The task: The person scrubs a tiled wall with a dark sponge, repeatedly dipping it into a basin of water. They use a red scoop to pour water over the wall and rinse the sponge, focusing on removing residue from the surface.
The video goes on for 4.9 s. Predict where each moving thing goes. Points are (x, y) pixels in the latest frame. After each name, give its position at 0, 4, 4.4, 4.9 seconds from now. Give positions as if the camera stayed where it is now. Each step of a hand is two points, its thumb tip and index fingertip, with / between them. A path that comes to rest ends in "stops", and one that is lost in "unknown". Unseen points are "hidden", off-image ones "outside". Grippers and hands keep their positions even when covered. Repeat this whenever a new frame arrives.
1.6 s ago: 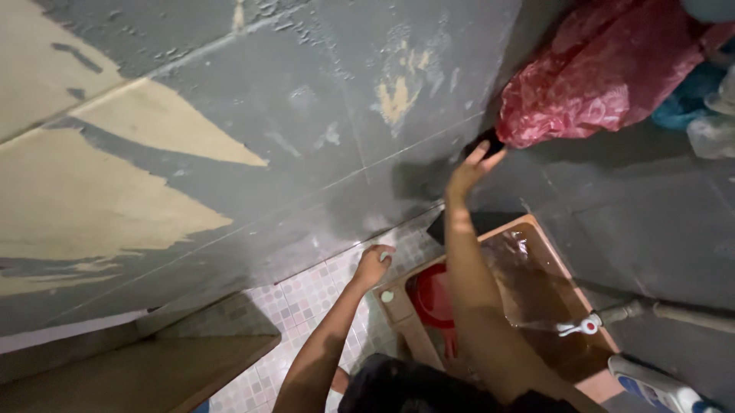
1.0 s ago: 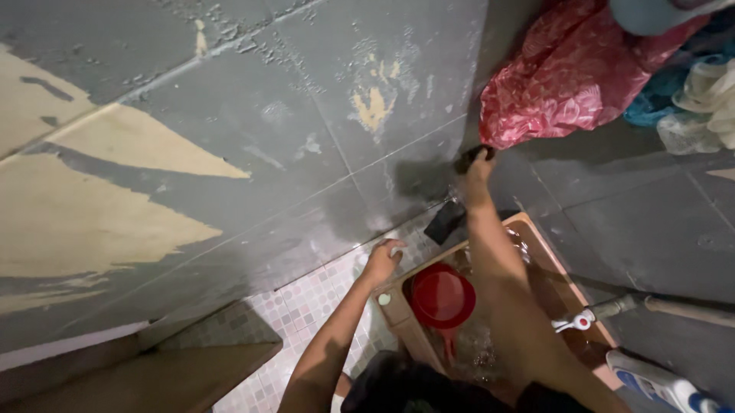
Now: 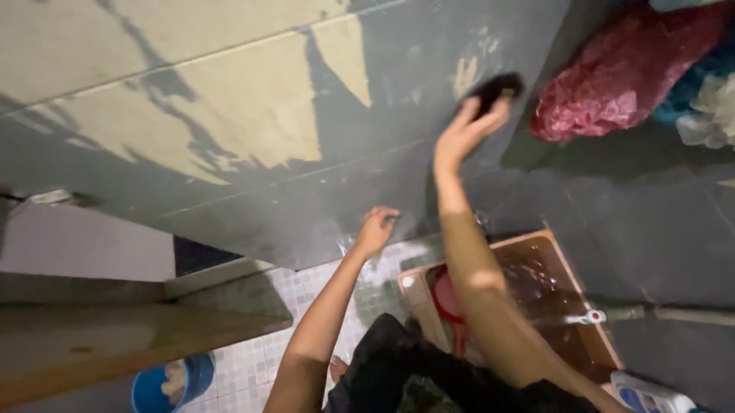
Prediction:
dark scrubbing sponge: (491, 95) hidden outside outside
left hand: (391, 221)/(395, 212) (253, 186)/(244, 150) (251, 197)/(244, 163) (293, 202)/(290, 169)
right hand: (466, 107)/(493, 101) outside (229, 0)/outside (339, 14)/outside

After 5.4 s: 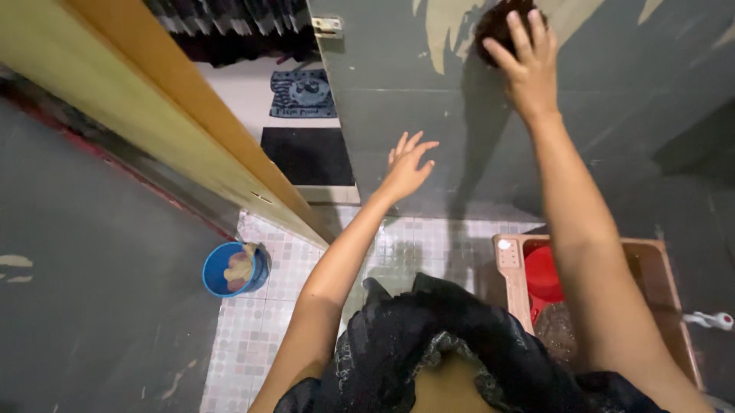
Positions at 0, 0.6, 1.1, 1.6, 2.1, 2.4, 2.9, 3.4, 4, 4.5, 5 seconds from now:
dark scrubbing sponge: (506, 32) (457, 84) (409, 150) (407, 165) (399, 169) (358, 159) (435, 133) (411, 118) (439, 156) (550, 172) (564, 181)
left hand: (431, 166)/(435, 146) (403, 213)/(403, 200) (386, 231)/(388, 222) (385, 228)/(385, 220) (385, 232)/(384, 224) (384, 239)/(384, 231) (390, 239)/(391, 231) (400, 237)/(402, 229) (406, 241)/(408, 233) (420, 254)/(422, 247) (440, 239)/(442, 232)
right hand: (523, 45)/(518, 24) (457, 117)/(442, 101) (422, 167)/(408, 159) (413, 177)/(399, 168) (399, 180)/(383, 170) (369, 176)/(357, 165) (426, 153)/(416, 143) (419, 142)/(402, 130) (448, 169)/(440, 157) (538, 169)/(562, 174) (574, 171)/(579, 177)

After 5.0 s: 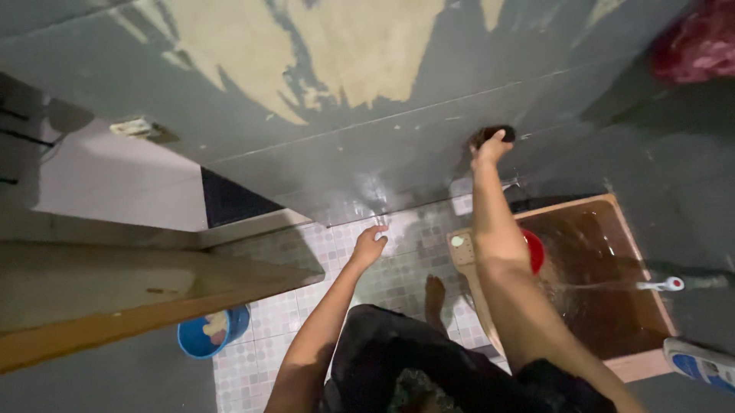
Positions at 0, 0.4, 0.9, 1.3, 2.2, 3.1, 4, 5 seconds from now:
dark scrubbing sponge: (493, 137) (504, 117) (568, 82) (559, 85) (567, 84) (502, 104) (445, 125) (450, 142)
left hand: (386, 239)/(386, 228) (415, 212)/(415, 202) (455, 189)/(454, 180) (464, 176)/(464, 167) (458, 175)/(458, 167) (427, 204)/(428, 194) (378, 183)/(379, 170) (402, 213)/(403, 203)
right hand: (501, 125)/(507, 127) (517, 103)/(525, 108) (572, 76)/(579, 79) (580, 68)/(576, 73) (570, 75)/(575, 79) (495, 100)/(511, 102) (434, 126)/(456, 123) (453, 134)/(475, 140)

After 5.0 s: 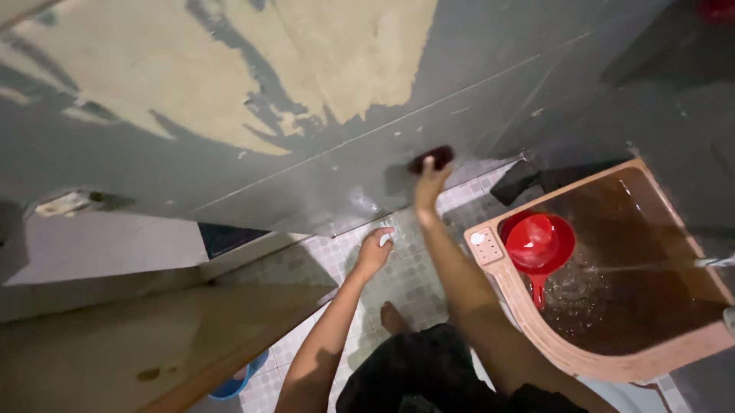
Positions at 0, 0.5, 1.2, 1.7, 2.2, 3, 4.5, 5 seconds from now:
dark scrubbing sponge: (432, 159) (468, 140) (468, 135) (489, 126) (456, 148) (491, 128) (483, 113) (449, 61)
left hand: (390, 243)/(390, 232) (401, 231)/(402, 220) (428, 216)/(429, 206) (431, 218)/(433, 207) (432, 212)/(433, 202) (427, 218)/(426, 208) (423, 215)/(425, 204) (403, 201)/(405, 188)
right hand: (434, 151)/(459, 153) (472, 132)/(484, 131) (471, 130)/(477, 123) (492, 117)/(496, 113) (468, 138)/(466, 137) (497, 114)/(509, 114) (469, 123)/(489, 122) (445, 84)/(462, 60)

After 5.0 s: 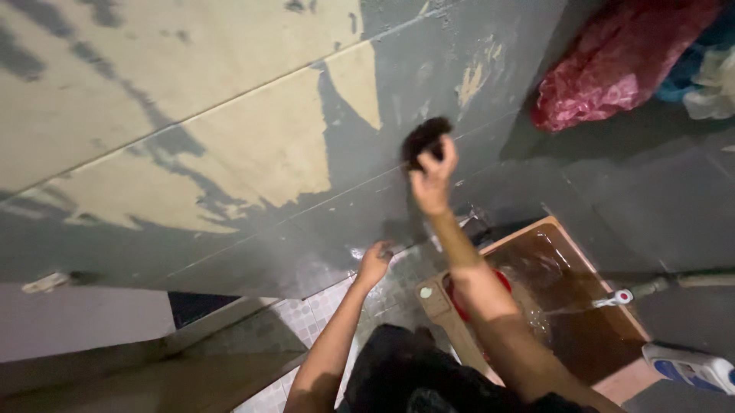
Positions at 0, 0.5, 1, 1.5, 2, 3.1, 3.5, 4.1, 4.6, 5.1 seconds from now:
dark scrubbing sponge: (426, 142) (451, 100) (359, 102) (317, 193) (422, 305) (464, 275) (468, 252) (488, 225) (487, 241) (518, 251)
red plastic water scoop: (485, 291) (485, 291) (485, 291) (485, 291) (485, 291) (498, 333) (522, 298) (540, 255) (530, 311) (553, 316)
left hand: (389, 252)/(391, 241) (385, 251)/(385, 238) (344, 271)/(341, 256) (334, 284)/(335, 270) (426, 305)/(429, 305) (473, 282)/(468, 278) (479, 258)/(463, 260) (497, 234)/(480, 228) (497, 239)/(482, 235) (522, 237)/(525, 240)
right hand: (424, 158)/(436, 142) (435, 136)/(440, 119) (337, 148)/(319, 129) (344, 214)/(320, 211) (444, 316)/(450, 298) (501, 351)/(507, 356) (525, 328)/(527, 327) (536, 284)/(530, 289) (524, 298)/(540, 296) (529, 244)/(542, 233)

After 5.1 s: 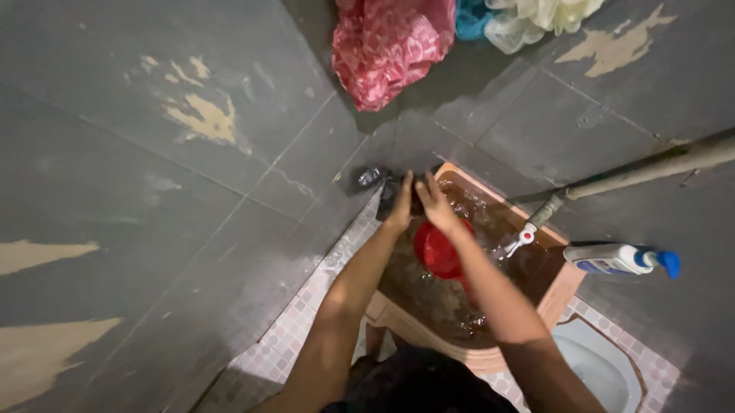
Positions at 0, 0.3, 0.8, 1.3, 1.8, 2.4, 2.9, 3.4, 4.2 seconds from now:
dark scrubbing sponge: (415, 195) (413, 164) (443, 142) (431, 142) (453, 152) (410, 132) (413, 151) (405, 139) (401, 150)
left hand: (413, 179)/(421, 178) (408, 141)/(404, 150) (450, 139)/(426, 142) (446, 139)/(426, 141) (457, 152)/(435, 148) (421, 130)/(405, 132) (415, 137)/(402, 137) (415, 142)/(399, 140) (408, 150)/(394, 146)
right hand: (419, 186)/(428, 169) (509, 99)/(506, 74) (510, 94)/(510, 72) (518, 98)/(517, 74) (498, 133)/(492, 122) (497, 134)/(492, 126) stops

